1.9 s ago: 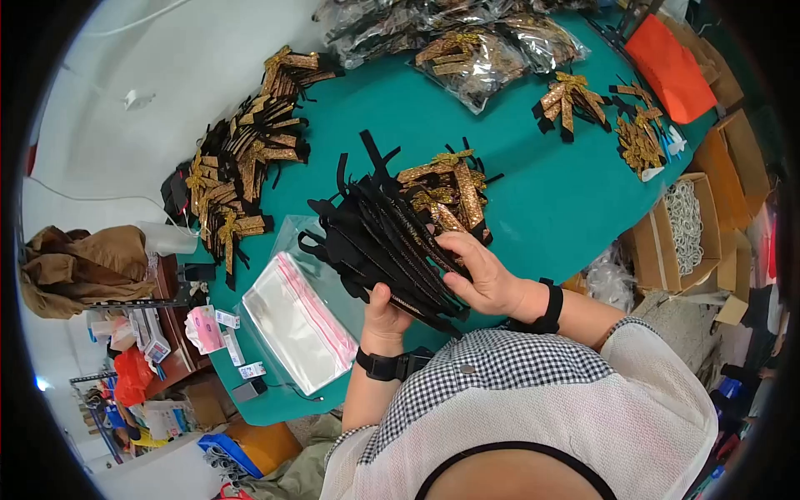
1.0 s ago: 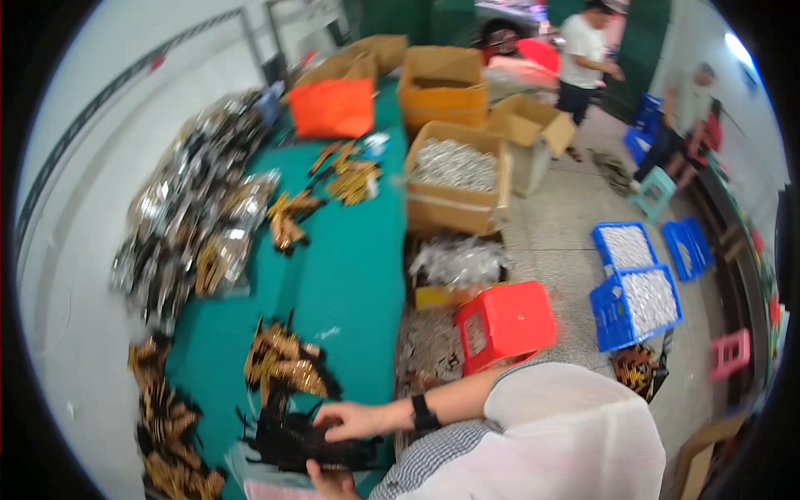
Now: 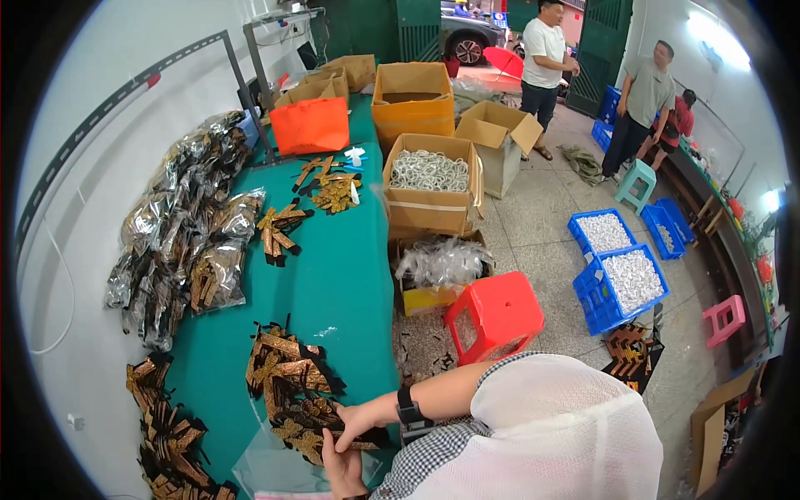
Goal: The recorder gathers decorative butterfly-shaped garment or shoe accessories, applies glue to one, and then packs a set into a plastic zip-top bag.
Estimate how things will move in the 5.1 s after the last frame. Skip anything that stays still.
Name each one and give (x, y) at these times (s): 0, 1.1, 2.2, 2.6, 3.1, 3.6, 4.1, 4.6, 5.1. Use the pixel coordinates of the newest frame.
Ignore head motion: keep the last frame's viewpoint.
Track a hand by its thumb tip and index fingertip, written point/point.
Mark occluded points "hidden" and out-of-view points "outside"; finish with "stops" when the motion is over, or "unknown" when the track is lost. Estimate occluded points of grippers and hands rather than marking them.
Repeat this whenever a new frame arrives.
stack of black and gold butterfly straps: (312, 431) (319, 381) (345, 337) (346, 342) (338, 344) (325, 340) (284, 383) (312, 412) (341, 378)
clear plastic bag: (275, 469) (289, 486) (316, 464) (318, 462) (285, 474) (205, 474) outside outside (314, 484)
left hand: (322, 432)/(333, 419) (347, 445)/(329, 440) (262, 463)/(247, 464) (266, 465)/(260, 462) (211, 477)/(210, 476) outside outside outside (367, 472)/(350, 472)
right hand: (340, 447)/(337, 407) (354, 392)/(348, 395) (372, 354)/(355, 359) (372, 360)/(354, 362) (367, 360)/(349, 366) (360, 354)/(336, 363) (320, 381)/(302, 397) (344, 411)/(332, 422) (367, 380)/(356, 389)

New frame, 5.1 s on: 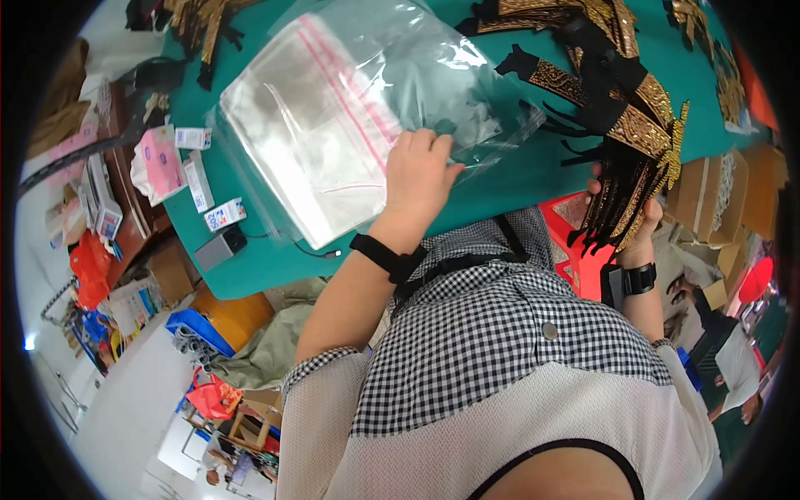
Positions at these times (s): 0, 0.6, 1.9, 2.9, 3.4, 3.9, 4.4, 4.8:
stack of black and gold butterfly straps: (635, 144) (661, 170) (650, 127) (578, 155) (576, 111) (516, 129) (511, 75) (465, 61)
clear plastic bag: (419, 100) (437, 97) (495, 135) (426, 79) (394, 66) (377, 73) outside (394, 89)
left hand: (457, 168)/(450, 143) (459, 140)/(458, 136) (490, 129)/(501, 108) (513, 55)/(509, 41) (518, 118)/(521, 104) (554, 70)/(557, 62) (442, 126)/(405, 102) (428, 184)/(415, 172)
right hand: (652, 201)/(608, 154) (668, 233)/(625, 167) (655, 173)/(615, 120) (573, 218)/(566, 174) (570, 170)/(544, 152) (508, 178)/(496, 149) (523, 128)/(495, 131) (494, 99)/(456, 107)

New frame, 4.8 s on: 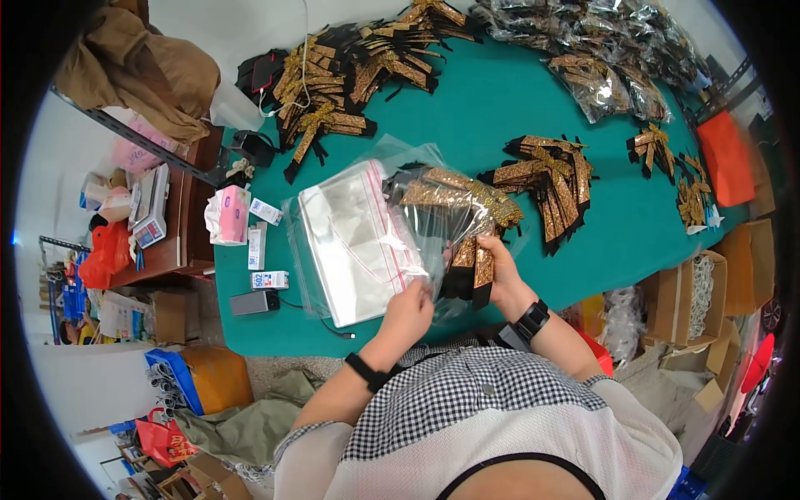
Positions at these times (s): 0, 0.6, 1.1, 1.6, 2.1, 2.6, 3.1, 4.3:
stack of black and gold butterfly straps: (465, 212) (419, 231) (450, 201) (449, 179) (424, 190) (449, 174) (458, 185) (454, 176)
clear plastic bag: (419, 225) (403, 228) (433, 218) (440, 198) (418, 189) (442, 192) (462, 210) (464, 206)
left hand: (429, 293)/(422, 284) (482, 232)/(480, 223) (502, 294)/(504, 281) (422, 292)/(423, 268) (501, 237)/(517, 213) (521, 245)/(527, 237) (435, 224)/(431, 217) (455, 242)/(453, 237)
right hand: (480, 239)/(456, 243) (436, 266)/(432, 258) (454, 231)/(443, 231) (448, 212)/(443, 213) (433, 231)/(431, 216) (449, 204)/(449, 192) (475, 192)/(463, 199) (481, 189)/(499, 175)

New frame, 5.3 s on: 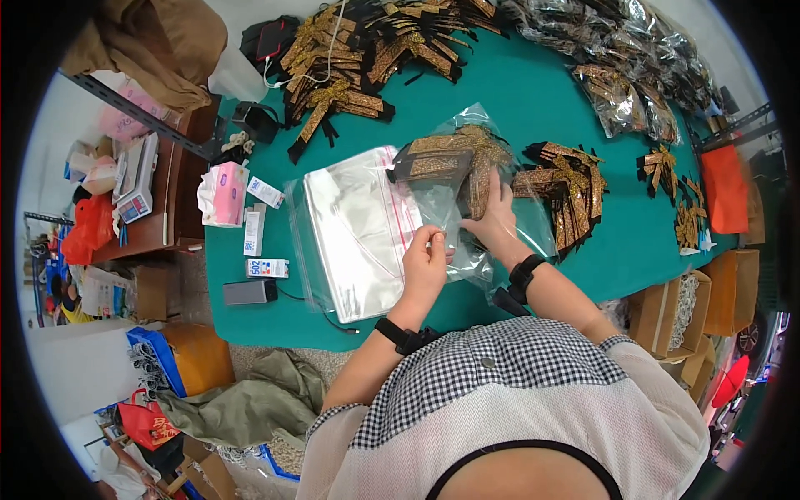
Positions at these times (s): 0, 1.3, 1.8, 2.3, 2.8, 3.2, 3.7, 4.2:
clear plastic bag: (472, 200) (463, 192) (462, 180) stops
V-shaped gold rhinestone strap: hidden hidden (600, 174) (594, 168) (591, 184) (598, 181) (575, 159) (565, 190)
left hand: (442, 235)/(444, 232) (458, 267)/(412, 230) (501, 297)/(499, 260) (548, 218)/(523, 200) (561, 219)/(542, 186) (555, 223)/(535, 187) (574, 176)/(573, 172) (565, 204)/(561, 210)
right hand: (475, 214)/(499, 166) (494, 287)/(490, 257) (589, 229)/(590, 223) (586, 196)/(586, 197) (580, 223)/(579, 221) (591, 225)/(590, 220) (593, 203)/(586, 199) (578, 164)/(582, 164)

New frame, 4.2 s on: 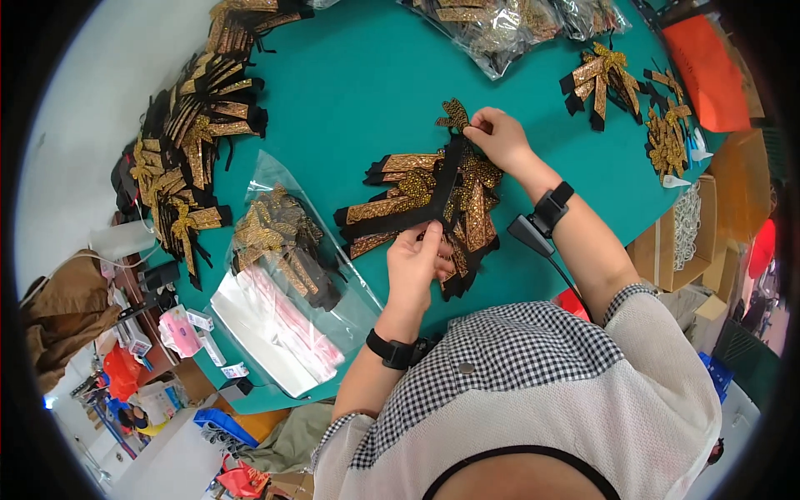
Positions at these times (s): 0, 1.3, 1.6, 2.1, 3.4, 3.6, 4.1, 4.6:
V-shaped gold rhinestone strap: (435, 210) (555, 182) (567, 178) (567, 178) (567, 178) (554, 182) (570, 185) (571, 184)
gold rhinestone butterfly applique: (458, 121) (600, 185) stops
small white glue bottle: (674, 181) (667, 178) (669, 186) (645, 212) (654, 191) (633, 188) (610, 173) (607, 173)
white conical glue cap: hidden (670, 179) (674, 189) (627, 214) (647, 160) stops
left hand: (439, 231)/(439, 236) (553, 181)/(549, 171) (559, 181)/(560, 165) (619, 225)/(623, 211) (574, 181)/(576, 158) (548, 210)/(544, 181) (554, 209)/(554, 185) (552, 208)/(553, 185)
right hand: (465, 134)/(473, 129) (653, 173)/(660, 180) (654, 188)/(655, 186) (622, 232)/(621, 219) (644, 201)/(643, 189) (623, 199)/(620, 186) (609, 183)/(608, 171) (606, 181)/(607, 170)

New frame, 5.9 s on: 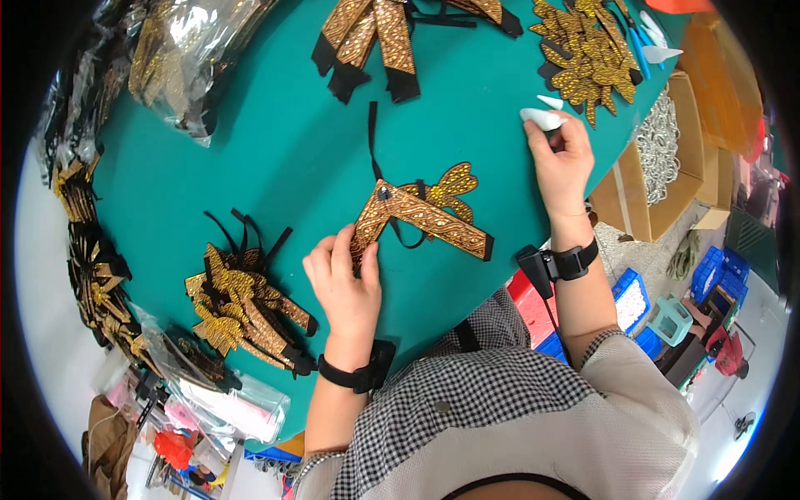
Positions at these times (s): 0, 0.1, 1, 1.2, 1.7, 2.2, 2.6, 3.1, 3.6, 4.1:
V-shaped gold rhinestone strap: (386, 200) (388, 202) (385, 214) (391, 214) (390, 219) (393, 217) (394, 217) (394, 217) (393, 217) (386, 214)
gold rhinestone butterfly applique: (442, 192) (442, 192) (451, 206) (369, 230) (371, 218) stops
left hand: (369, 249)/(350, 227) (369, 251)/(349, 229) (362, 265)/(340, 250) (361, 271)/(342, 259) (387, 258)/(376, 237) (397, 251)/(387, 224) (402, 253)/(392, 226) (400, 252)/(390, 224) (404, 250)/(393, 218) (402, 248)/(390, 216)
right hand: (529, 127)/(542, 117) (530, 127)/(547, 118) (503, 210)/(513, 188) (413, 220)/(414, 206) (408, 205)/(410, 194) (406, 202)/(407, 190) (405, 199)/(405, 189) (402, 199)/(401, 189) (403, 197)/(401, 186) (413, 199)/(408, 183)

